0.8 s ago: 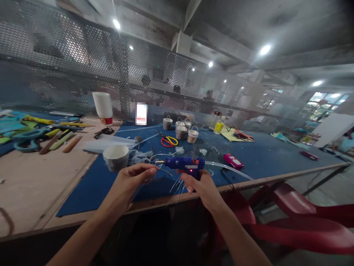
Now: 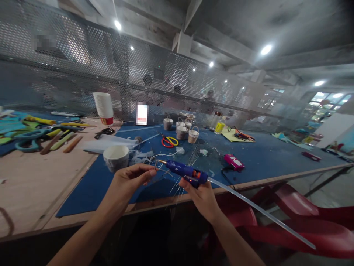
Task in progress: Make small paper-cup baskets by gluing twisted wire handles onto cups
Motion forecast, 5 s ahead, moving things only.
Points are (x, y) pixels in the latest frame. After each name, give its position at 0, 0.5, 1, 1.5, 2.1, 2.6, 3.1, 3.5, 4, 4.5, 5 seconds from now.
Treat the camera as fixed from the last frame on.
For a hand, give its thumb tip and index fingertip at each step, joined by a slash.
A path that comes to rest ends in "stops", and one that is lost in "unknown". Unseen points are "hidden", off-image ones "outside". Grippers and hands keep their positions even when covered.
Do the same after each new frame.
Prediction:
blue hot glue gun: (186, 172) (185, 172) (185, 173) (185, 172) (184, 174) (185, 172) (186, 173) (187, 174) (187, 173) (188, 175) (194, 177)
twisted wire handle: (159, 169) (159, 170) (159, 170) (159, 170) (158, 171) (157, 189) (157, 187) (157, 181) (159, 172) (160, 171) (157, 177)
left hand: (157, 172)/(155, 170) (158, 172)/(156, 170) (157, 172)/(156, 171) (159, 173)/(156, 172) (158, 172)/(156, 170) (156, 174)/(156, 174) (157, 173)/(157, 173) (157, 174)/(156, 174) (157, 174)/(156, 173) (159, 174)/(156, 173) (150, 168)/(148, 166)
right hand: (181, 182)/(179, 183) (181, 182)/(185, 180) (180, 183)/(185, 179) (180, 184)/(184, 179) (180, 185)/(184, 179) (181, 183)/(185, 177) (182, 184)/(185, 178) (182, 185)/(185, 178) (183, 185)/(185, 178) (184, 185)/(188, 181) (189, 187)/(194, 184)

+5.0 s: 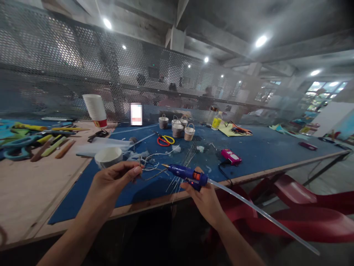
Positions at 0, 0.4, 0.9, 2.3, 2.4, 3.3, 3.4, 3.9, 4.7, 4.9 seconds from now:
left hand: (142, 168)/(140, 166) (139, 168)/(137, 166) (139, 167)/(137, 165) (137, 167)/(136, 164) (137, 168)/(135, 164) (139, 168)/(137, 165) (139, 168)/(137, 165) (142, 172)/(139, 171) (140, 180)/(146, 177) (140, 178)/(144, 177)
right hand: (183, 185)/(189, 182) (187, 187)/(193, 187) (187, 188)/(193, 188) (186, 186)/(192, 188) (186, 186)/(192, 188) (186, 186)/(191, 188) (186, 185)/(191, 187) (188, 187)/(194, 188) (186, 188)/(192, 190) (187, 187)/(195, 188)

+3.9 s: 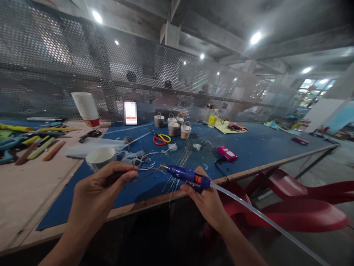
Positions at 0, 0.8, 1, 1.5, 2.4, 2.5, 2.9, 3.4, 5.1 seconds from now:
blue hot glue gun: (188, 176) (186, 177) (186, 177) (187, 179) (191, 154) (190, 155) (190, 153) (194, 155) (194, 155)
twisted wire handle: (147, 175) (146, 174) (146, 174) (145, 174) (146, 160) (146, 160) (149, 156) (149, 154) (87, 138)
left hand: (136, 173)/(133, 171) (134, 181)/(140, 178) (133, 179)/(138, 178) (131, 174)/(132, 172) (132, 160)/(128, 155) (132, 158)/(129, 154) (135, 157)/(133, 154) (138, 158)/(138, 158) (66, 140)/(76, 139)
right hand: (184, 186)/(191, 186) (183, 187)/(189, 189) (183, 186)/(192, 187) (185, 188)/(192, 188) (188, 162)/(189, 166) (187, 162)/(189, 166) (188, 154)/(197, 162) (169, 165)/(165, 157) (97, 136)/(96, 136)

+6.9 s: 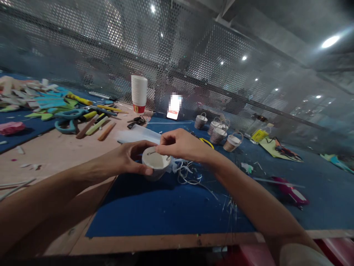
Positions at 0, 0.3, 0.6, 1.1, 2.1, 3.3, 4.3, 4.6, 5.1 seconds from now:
right hand: (159, 151)/(165, 154) (156, 150)/(163, 153) (153, 149)/(160, 153) (149, 146)/(156, 150) (143, 143)/(154, 149) (154, 142)/(156, 145) (165, 149)/(161, 150) (163, 153)/(157, 147) (156, 154)/(151, 153)

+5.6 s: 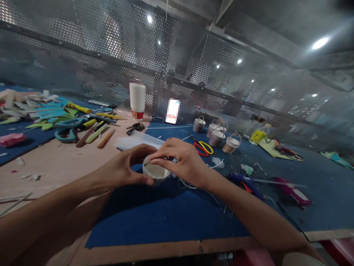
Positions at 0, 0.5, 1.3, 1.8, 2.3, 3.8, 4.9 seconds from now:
twisted wire handle: (153, 160) (156, 156) (157, 154) (156, 150) (184, 153) (186, 172) (182, 165)
wrapped white paper cup: (157, 169) (157, 170) (157, 168) (156, 166) (183, 170) (185, 176) (180, 171)
left hand: (155, 182)/(159, 157) (156, 182)/(159, 155) (155, 180)/(159, 155) (157, 182)/(159, 152) (195, 189)/(181, 152) (188, 191)/(182, 157) (185, 184)/(177, 155)
right hand: (153, 161)/(148, 160) (163, 161)/(160, 157) (164, 158)/(161, 156) (184, 165)/(182, 145) (186, 192)/(190, 155) (195, 191)/(192, 158) (250, 184)/(255, 186)

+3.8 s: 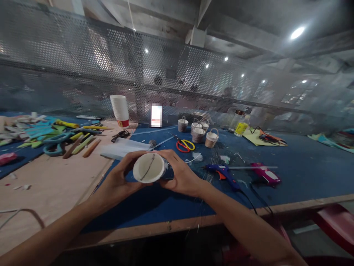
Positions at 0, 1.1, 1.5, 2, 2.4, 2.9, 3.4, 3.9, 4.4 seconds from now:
blue hot glue gun: (222, 172) (220, 168) (224, 160) (197, 154) (183, 170) (186, 179) (186, 147) (184, 151) (184, 153)
twisted wire handle: (150, 166) (151, 161) (150, 160) (147, 154) (148, 158) (152, 160) (156, 166) (157, 170) (158, 171)
wrapped white paper cup: (149, 169) (149, 166) (148, 165) (143, 159) (141, 158) (142, 160) (150, 165) (152, 168) (154, 169)
left hand: (153, 181)/(148, 154) (154, 177)/(146, 153) (154, 175)/(146, 153) (147, 170)/(135, 148) (144, 167)/(133, 147) (145, 168)/(135, 147) (151, 176)/(146, 153) (153, 181)/(149, 155) (154, 182)/(152, 157)
right hand: (160, 181)/(152, 153) (223, 172)/(230, 173) (227, 163)/(229, 168) (197, 163)/(199, 172) (179, 184)/(182, 181) (179, 190)/(182, 183) (182, 159)/(181, 156) (183, 161)/(182, 158) (182, 163)/(179, 154)

